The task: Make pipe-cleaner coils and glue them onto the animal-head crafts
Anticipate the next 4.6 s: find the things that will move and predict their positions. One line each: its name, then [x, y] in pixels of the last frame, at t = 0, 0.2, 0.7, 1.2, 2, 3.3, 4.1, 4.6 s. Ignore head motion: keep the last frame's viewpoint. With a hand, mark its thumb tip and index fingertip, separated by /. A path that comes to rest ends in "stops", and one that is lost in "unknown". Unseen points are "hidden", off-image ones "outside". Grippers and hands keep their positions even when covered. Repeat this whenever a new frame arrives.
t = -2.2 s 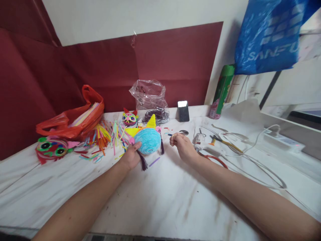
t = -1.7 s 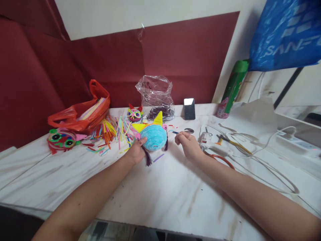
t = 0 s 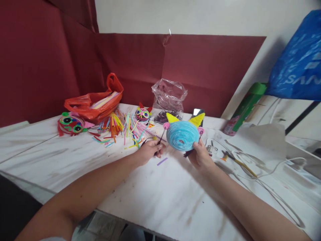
blue-backed animal head with yellow ears: [183, 135] [186, 132] [177, 137] [167, 137] [164, 140] [177, 137] [182, 133] [187, 127]
left hand: [165, 146]/[164, 148] [162, 149]/[160, 151] [171, 152]/[169, 137] [168, 150]/[158, 128] [153, 143]/[161, 136] [158, 137]/[156, 138] [144, 128]/[140, 132] [136, 129]/[134, 133]
right hand: [193, 141]/[189, 129] [193, 138]/[193, 128] [176, 149]/[191, 132] [172, 155]/[181, 134] [183, 145]/[181, 134] [187, 143]/[180, 137] [189, 136]/[185, 136] [194, 129]/[189, 128]

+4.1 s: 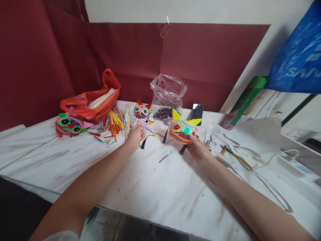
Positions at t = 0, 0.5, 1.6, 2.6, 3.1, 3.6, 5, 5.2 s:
blue-backed animal head with yellow ears: [182, 131] [187, 125] [173, 134] [167, 139] [170, 139] [172, 136] [174, 128] [174, 128]
left hand: [144, 128]/[141, 131] [136, 129]/[134, 132] [162, 151]/[161, 140] [163, 148]/[158, 141] [159, 147]/[158, 146] [156, 143]/[155, 148] [160, 150]/[158, 153] [160, 148]/[158, 151]
right hand: [190, 134]/[185, 134] [194, 127]/[189, 125] [180, 137]/[174, 131] [175, 142]/[175, 129] [179, 134]/[177, 135] [182, 125]/[185, 126] [183, 119]/[182, 124] [167, 147]/[170, 151]

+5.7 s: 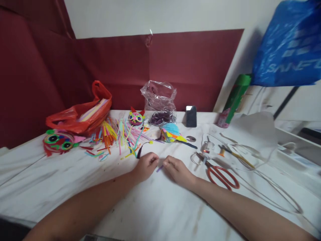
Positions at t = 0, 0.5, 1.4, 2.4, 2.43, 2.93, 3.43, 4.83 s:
left hand: [159, 160]/[159, 163] [162, 169]/[162, 174] [165, 177]/[166, 179] [136, 123]/[137, 125] [136, 121]/[136, 123] unknown
right hand: [165, 161]/[169, 168] [169, 157]/[170, 157] [166, 161]/[166, 163] [164, 158]/[162, 162] [164, 158]/[162, 162] [163, 160]/[161, 162] stops

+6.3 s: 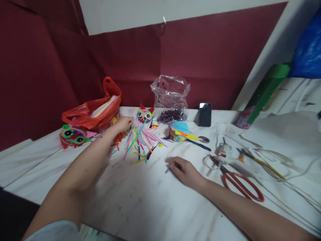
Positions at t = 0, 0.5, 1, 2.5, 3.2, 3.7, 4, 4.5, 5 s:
long pale lilac pipe cleaner: hidden [149, 134] [172, 158] [170, 160] [193, 149] [176, 166] [175, 169] [173, 170] [171, 175]
left hand: [133, 124]/[131, 127] [149, 136]/[148, 134] [167, 161]/[165, 160] [164, 164]/[162, 168] [170, 170]/[167, 167] [139, 139]/[140, 140] unknown
right hand: [170, 165]/[169, 166] [172, 166]/[170, 168] [178, 157]/[177, 159] [181, 158]/[181, 157] [202, 136]/[200, 137] [183, 152]/[183, 155] [181, 155]/[181, 158] [180, 155]/[181, 161] [177, 159]/[178, 167]

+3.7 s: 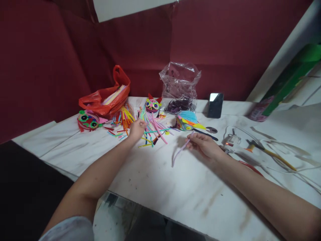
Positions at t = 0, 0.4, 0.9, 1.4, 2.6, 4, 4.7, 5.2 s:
blue-backed animal head with yellow ears: [187, 121] [187, 121] [187, 121] [187, 121] [187, 121] [187, 121] [183, 119] [180, 119]
long pale lilac pipe cleaner: [181, 149] [179, 152] [178, 152] [175, 157] [174, 156] [167, 140] [157, 144] [155, 141]
right hand: [188, 136]/[188, 140] [186, 139]/[186, 142] [185, 139]/[185, 145] [182, 143]/[183, 151] [179, 142]/[181, 151] [172, 128]/[169, 133] [176, 116]/[183, 112] [184, 121]/[178, 111]

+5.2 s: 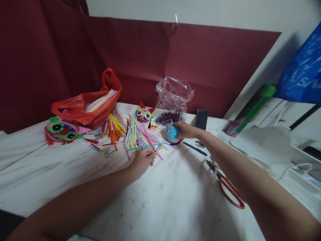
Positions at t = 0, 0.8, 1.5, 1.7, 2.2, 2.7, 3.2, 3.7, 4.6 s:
left hand: [157, 153]/[154, 156] [131, 134]/[131, 135] [140, 145]/[141, 142] [137, 146]/[141, 145] [155, 158]/[154, 154] [131, 142]/[131, 142] [138, 139]/[133, 132] [132, 135]/[131, 130] [143, 136]/[142, 136]
right hand: [178, 136]/[172, 125] [182, 132]/[176, 128] [153, 133]/[153, 136] [148, 133]/[150, 137] [146, 122]/[148, 124] unknown

